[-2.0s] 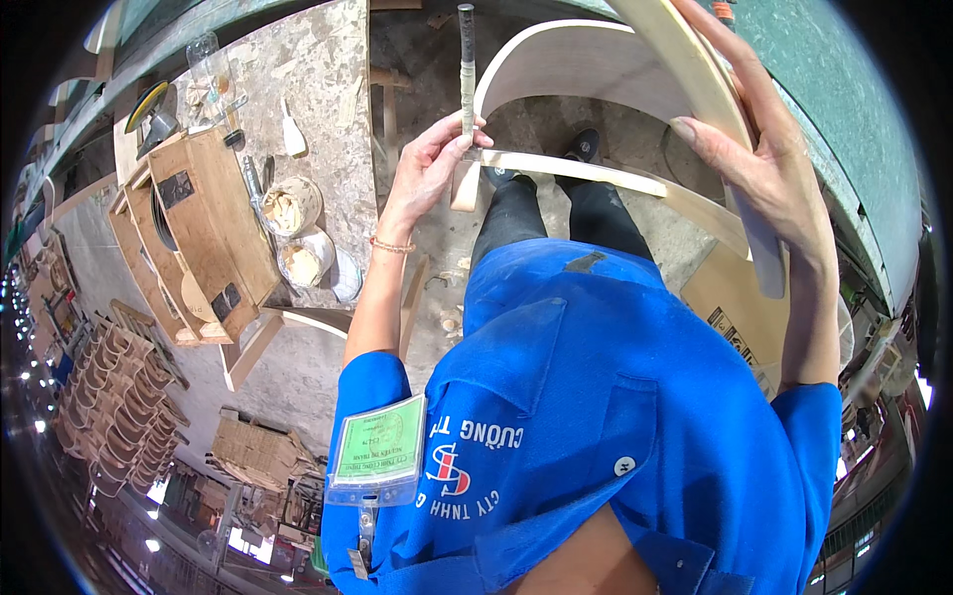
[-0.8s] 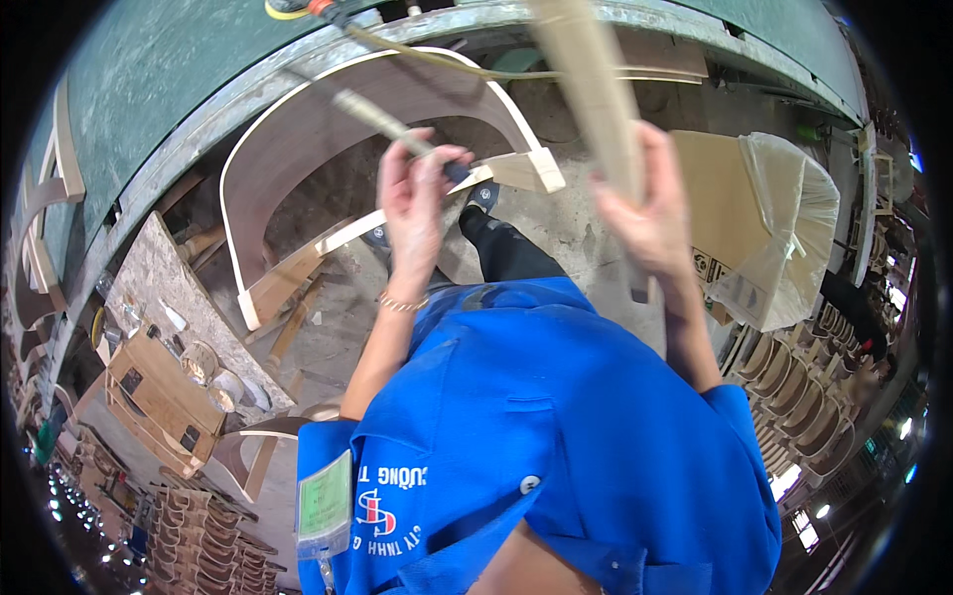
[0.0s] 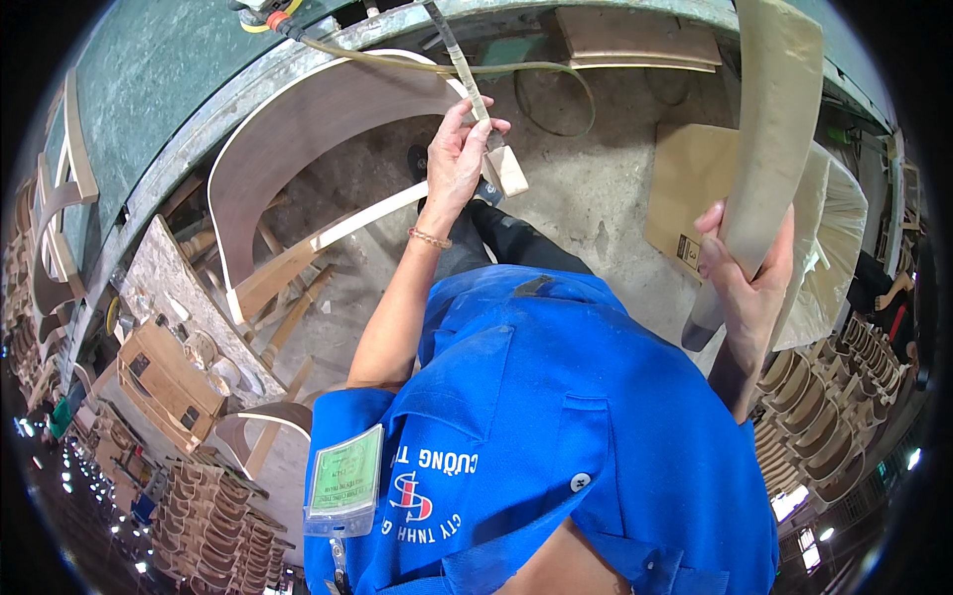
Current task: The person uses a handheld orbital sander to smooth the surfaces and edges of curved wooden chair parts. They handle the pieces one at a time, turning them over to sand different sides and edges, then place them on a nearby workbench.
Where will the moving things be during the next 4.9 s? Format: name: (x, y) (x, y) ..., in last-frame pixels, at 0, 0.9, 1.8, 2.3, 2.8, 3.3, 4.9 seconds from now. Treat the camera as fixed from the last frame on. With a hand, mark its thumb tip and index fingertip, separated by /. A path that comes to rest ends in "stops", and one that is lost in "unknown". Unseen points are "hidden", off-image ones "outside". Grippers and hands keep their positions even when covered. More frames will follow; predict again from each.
thin metal blade tool with taped grip: (468, 82) (485, 81) (445, 92) (232, 229) (205, 169) (171, 74) (171, 74)
loose tapered pale wooden slat: (765, 171) (637, 84) (673, 64) (490, 249) (548, 7) hidden hidden
left hand: (490, 120)/(489, 102) (496, 127)/(498, 109) (467, 135)/(471, 112) (254, 233)/(242, 216) (226, 172)/(223, 162) (182, 164)/(179, 161) unknown
right hand: (705, 237)/(741, 173) (626, 119)/(617, 25) (631, 76)/(626, 15) (516, 249)/(500, 214) outside (277, 4)/outside unknown

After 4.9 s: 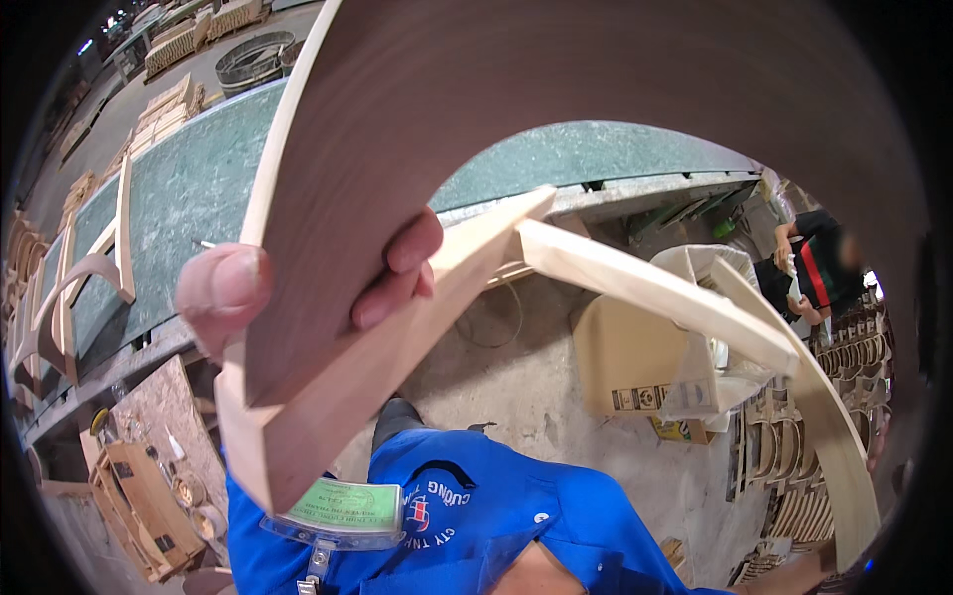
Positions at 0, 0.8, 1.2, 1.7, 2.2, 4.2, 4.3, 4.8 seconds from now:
loose tapered pale wooden slat: hidden (351, 150) (351, 150) (351, 150) (348, 147) (92, 242) stops
wooden chair frame with curved backrest: (610, 59) (553, 40) (522, 109) (506, 103) stops
wooden chair frame with curved backrest: (63, 297) (63, 297) (63, 297) (63, 297) (63, 297) (58, 300) (54, 303) (52, 316)
orbital sander with yellow pad: (328, 204) (328, 204) (328, 204) (328, 204) (328, 204) (225, 208) (153, 220) (80, 286)
left hand: (197, 257)/(427, 209) (409, 75)/(421, 73) (416, 105)/(404, 98) (357, 353)/(352, 353) (318, 415)/(307, 411) (70, 265)/(86, 255) (40, 293)/(60, 262) (28, 314)/(47, 275)

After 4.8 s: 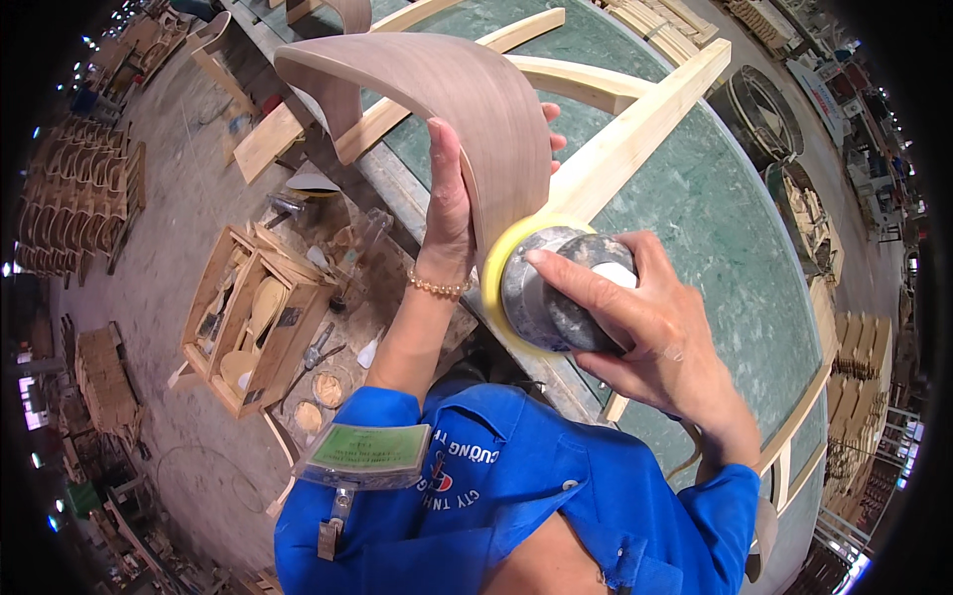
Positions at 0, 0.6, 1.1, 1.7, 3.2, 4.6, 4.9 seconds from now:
wooden chair frame with curved backrest: (432, 82) (393, 48) (394, 43) (386, 37) (383, 46) (542, 85) (622, 19)
orbital sander with yellow pad: (563, 287) (521, 249) (568, 124) (553, 105) (654, 224) hidden (625, 323)
left hand: (413, 121)/(521, 93) (338, 43)/(463, 22) (344, 37)/(458, 16) (346, 39)/(426, 25) (358, 47)/(503, 45) outside unknown
right hand: (594, 352)/(546, 262) (547, 327)/(520, 254) (572, 188)/(586, 83) (564, 162)/(575, 50) (655, 241)/(702, 191) (585, 308)/(566, 308) (566, 248)/(534, 237)

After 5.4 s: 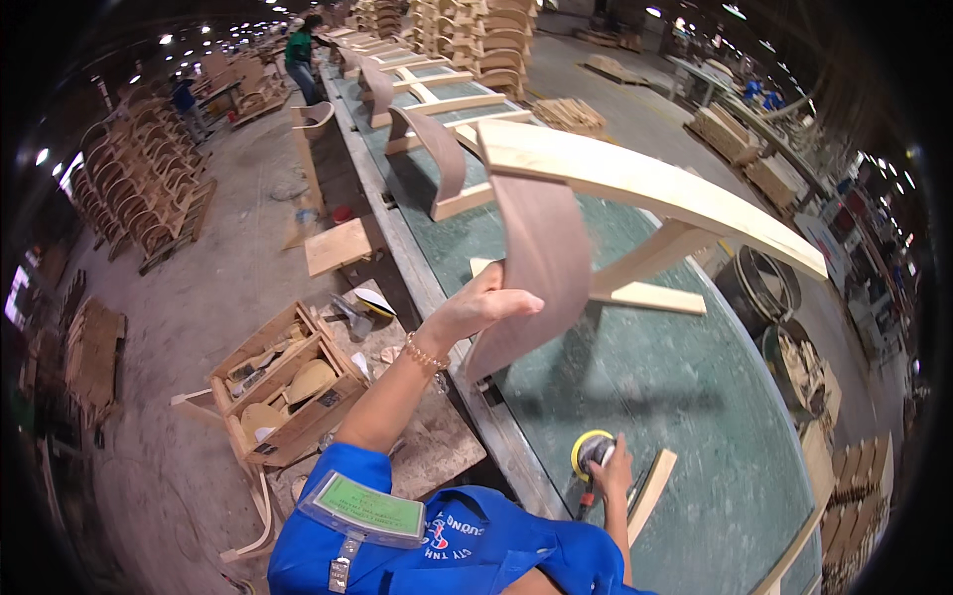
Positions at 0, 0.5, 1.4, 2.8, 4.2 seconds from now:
wooden chair frame with curved backrest: (543, 268) (560, 340) (568, 331) (573, 376) (578, 385)
orbital sander with yellow pad: (596, 457) (690, 401) (714, 263) (716, 363) (733, 411)
left hand: (541, 303)/(553, 273) (556, 380)/(559, 350) (566, 373)/(566, 341) (573, 430)/(571, 402) (588, 432)/(594, 396)
right hand: (588, 467)/(624, 433) (684, 425)/(723, 366) (696, 256)/(721, 188) (715, 354)/(720, 285) (718, 432)/(761, 378)

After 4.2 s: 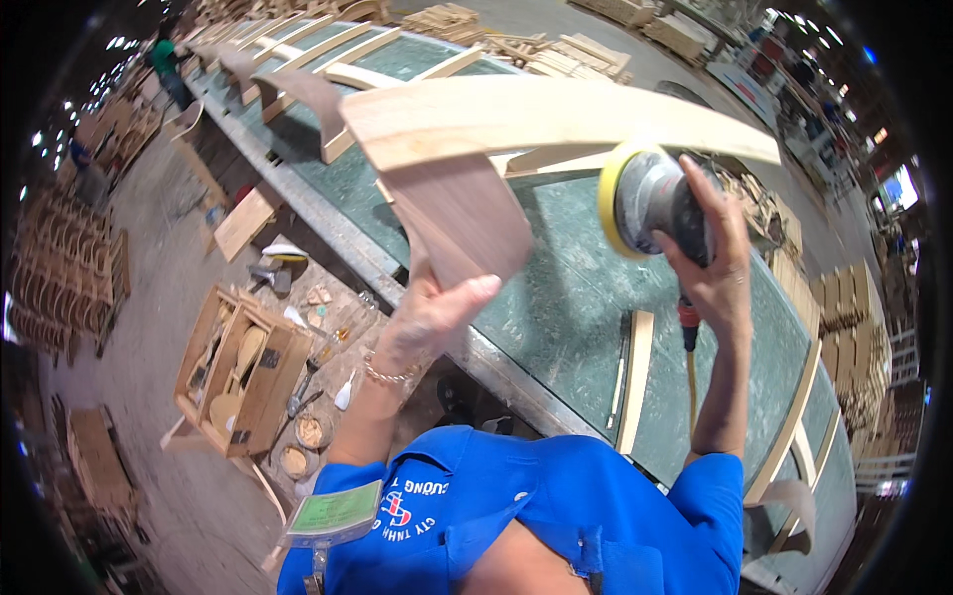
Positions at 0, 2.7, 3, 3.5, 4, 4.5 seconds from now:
wooden chair frame with curved backrest: (469, 231) hidden outside (658, 542) (556, 464) (548, 464)
orbital sander with yellow pad: (655, 204) (634, 360) stops
right hand: (658, 246)/(682, 168) outside outside outside (560, 554)/(546, 545) (571, 584)/(565, 567)

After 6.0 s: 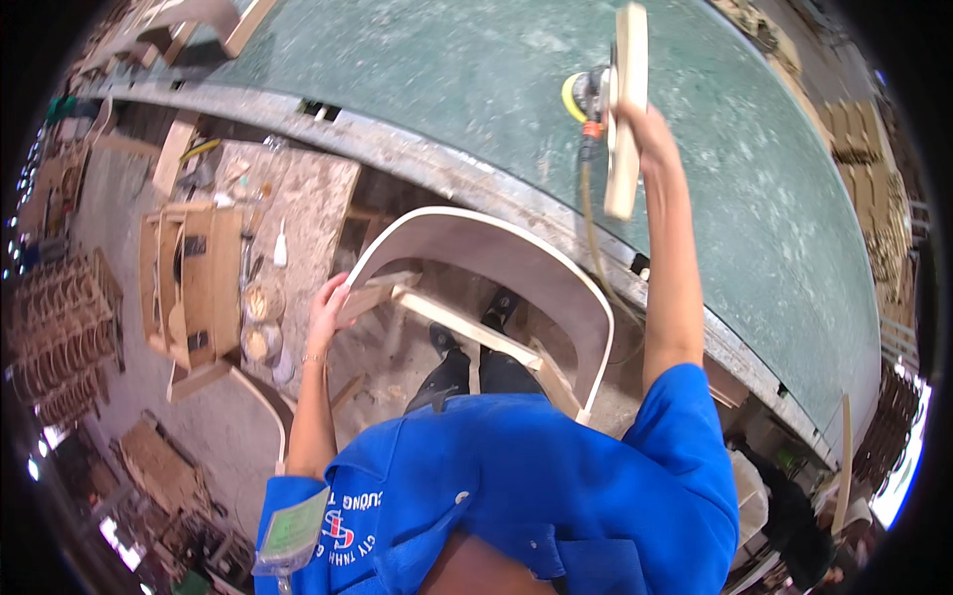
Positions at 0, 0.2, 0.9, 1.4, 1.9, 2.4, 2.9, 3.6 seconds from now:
thin metal blade tool with taped grip: (612, 89) (386, 84) (386, 84) (386, 84) hidden hidden hidden hidden
loose tapered pale wooden slat: (628, 107) (373, 102) stops
wooden chair frame with curved backrest: (499, 253) (492, 249) (514, 256) (488, 248) stops
orbital sander with yellow pad: (588, 97) (588, 97) (443, 224) (348, 249) (343, 260) (340, 257) (339, 257) (345, 249)
left hand: (345, 283)/(347, 274) (346, 274)/(346, 264) (338, 283)/(347, 270) (366, 310)/(352, 282) stops
right hand: (611, 101)/(606, 102) (580, 36)/(619, 20) (474, 222)/(448, 172) (371, 259)/(343, 219) (369, 272)/(340, 231) (365, 270)/(338, 230) (364, 266)/(340, 227) (369, 258)/(343, 221)

